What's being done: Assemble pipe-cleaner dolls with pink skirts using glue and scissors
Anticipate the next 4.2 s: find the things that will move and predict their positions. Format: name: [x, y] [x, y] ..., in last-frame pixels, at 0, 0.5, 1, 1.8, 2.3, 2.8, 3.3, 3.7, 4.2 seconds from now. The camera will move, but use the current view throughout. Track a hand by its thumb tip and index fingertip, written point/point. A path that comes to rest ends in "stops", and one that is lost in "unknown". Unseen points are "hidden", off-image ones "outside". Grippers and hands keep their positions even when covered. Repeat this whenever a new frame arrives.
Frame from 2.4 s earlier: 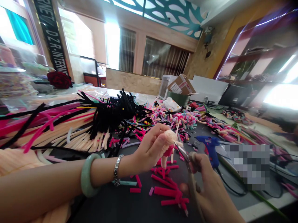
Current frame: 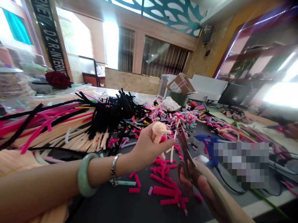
large gray-handled scissors: hidden [187, 168] [188, 167] [186, 167] [202, 160] [187, 165] [190, 165] [191, 166] [186, 166]
left hand: [178, 141]/[168, 133] [175, 137]/[168, 138] [173, 135]/[167, 138] [172, 136]/[168, 137] [170, 137]/[167, 140] [173, 139]/[168, 139] [172, 139]/[168, 138] [172, 137]/[167, 135] [170, 138]/[166, 137]

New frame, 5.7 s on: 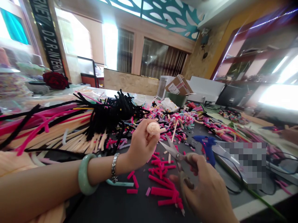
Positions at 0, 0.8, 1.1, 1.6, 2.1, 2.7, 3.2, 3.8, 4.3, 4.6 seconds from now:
peach pipe-cleaner doll with pink skirt: [153, 133] [156, 138] [156, 143] [158, 145] [158, 146] [157, 145] [158, 145] [158, 145] [159, 147] [160, 147]
large gray-handled scissors: [183, 163] [184, 158] [178, 157] [177, 158] [177, 161] [177, 159] [177, 160] stops
left hand: [158, 132]/[157, 126] [165, 131]/[162, 132] [156, 126]/[164, 135] [158, 130]/[163, 137] [158, 131]/[164, 139] [158, 131]/[165, 136] [158, 131]/[165, 135] [159, 133]/[164, 135] [159, 136]/[165, 140] [158, 135]/[166, 139]
right hand: [175, 171]/[186, 161] [177, 165]/[185, 157] [173, 165]/[180, 157] [171, 167]/[179, 157] [170, 169]/[176, 160] [173, 167]/[177, 159] [171, 169]/[177, 160] [172, 167]/[178, 159] [171, 169]/[177, 161] [171, 170]/[177, 161]

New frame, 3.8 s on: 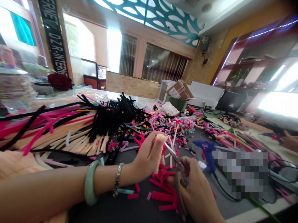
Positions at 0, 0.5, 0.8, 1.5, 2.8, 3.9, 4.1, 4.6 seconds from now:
peach pipe-cleaner doll with pink skirt: [160, 149] [161, 151] [162, 151] [162, 151] [164, 152] [167, 152] stops
large gray-handled scissors: [178, 164] [178, 165] [179, 166] [179, 166] [182, 176] [184, 177] [183, 176] [188, 180]
left hand: [162, 137]/[166, 140] [162, 140]/[167, 144] [161, 139]/[168, 143] [161, 140]/[169, 141] [162, 140]/[171, 138] [165, 140]/[176, 142] [165, 139]/[175, 141] [163, 137]/[173, 141]
right hand: [173, 172]/[179, 163] [172, 173]/[178, 165] [172, 175]/[178, 166] [172, 175]/[178, 165] [174, 180]/[174, 177] [193, 198]/[180, 191] [185, 195]/[182, 190] [175, 185]/[179, 176]

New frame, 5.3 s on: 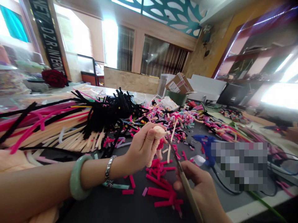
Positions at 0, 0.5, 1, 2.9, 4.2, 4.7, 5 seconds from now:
large gray-handled scissors: [181, 172] [181, 172] [181, 175] [178, 170] [182, 171] [192, 176] [191, 167]
right hand: [171, 180]/[179, 183] [173, 185]/[181, 186] [191, 195]/[180, 196] [167, 177]/[178, 181] [169, 180]/[180, 181] [181, 185]/[189, 182] [192, 193]/[190, 168]

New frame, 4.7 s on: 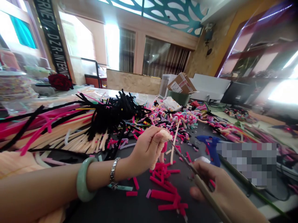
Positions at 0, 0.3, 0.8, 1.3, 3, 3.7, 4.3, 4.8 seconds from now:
large gray-handled scissors: [197, 178] [196, 169] [200, 167] [201, 167] [201, 170] [199, 171] [208, 169] [186, 175]
left hand: [161, 133]/[169, 138] [162, 135]/[169, 141] [161, 134]/[168, 139] [159, 131]/[167, 134] [162, 138]/[168, 136] [160, 140]/[172, 133] [158, 136]/[167, 135] [165, 144]/[168, 141]
right hand: [186, 188]/[194, 185] [197, 195]/[195, 170] [204, 188]/[200, 169] [191, 183]/[201, 169] [198, 183]/[208, 169] [203, 182]/[207, 169] [197, 187]/[210, 168] [190, 172]/[189, 163]

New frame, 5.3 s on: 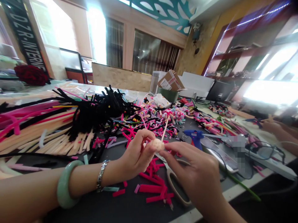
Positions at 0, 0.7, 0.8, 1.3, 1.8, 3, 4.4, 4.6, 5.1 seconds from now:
peach pipe-cleaner doll with pink skirt: [156, 148] [157, 145] [157, 145] [155, 154] [155, 157] [162, 145] [165, 144] [167, 145] [167, 147]
left hand: [153, 147]/[154, 141] [157, 149]/[157, 139] [158, 149]/[158, 139] [160, 150]/[159, 146] [162, 153]/[161, 149] [167, 137]/[159, 119] [155, 136]/[150, 135] [158, 135]/[152, 136] [159, 150]/[163, 137]
right hand: [165, 152]/[163, 152] [167, 149]/[164, 146] [167, 149]/[164, 146] [167, 150]/[163, 150] [165, 150]/[164, 151] [151, 158]/[154, 151] [164, 148]/[168, 151] [167, 148]/[171, 148] [169, 150]/[170, 148]

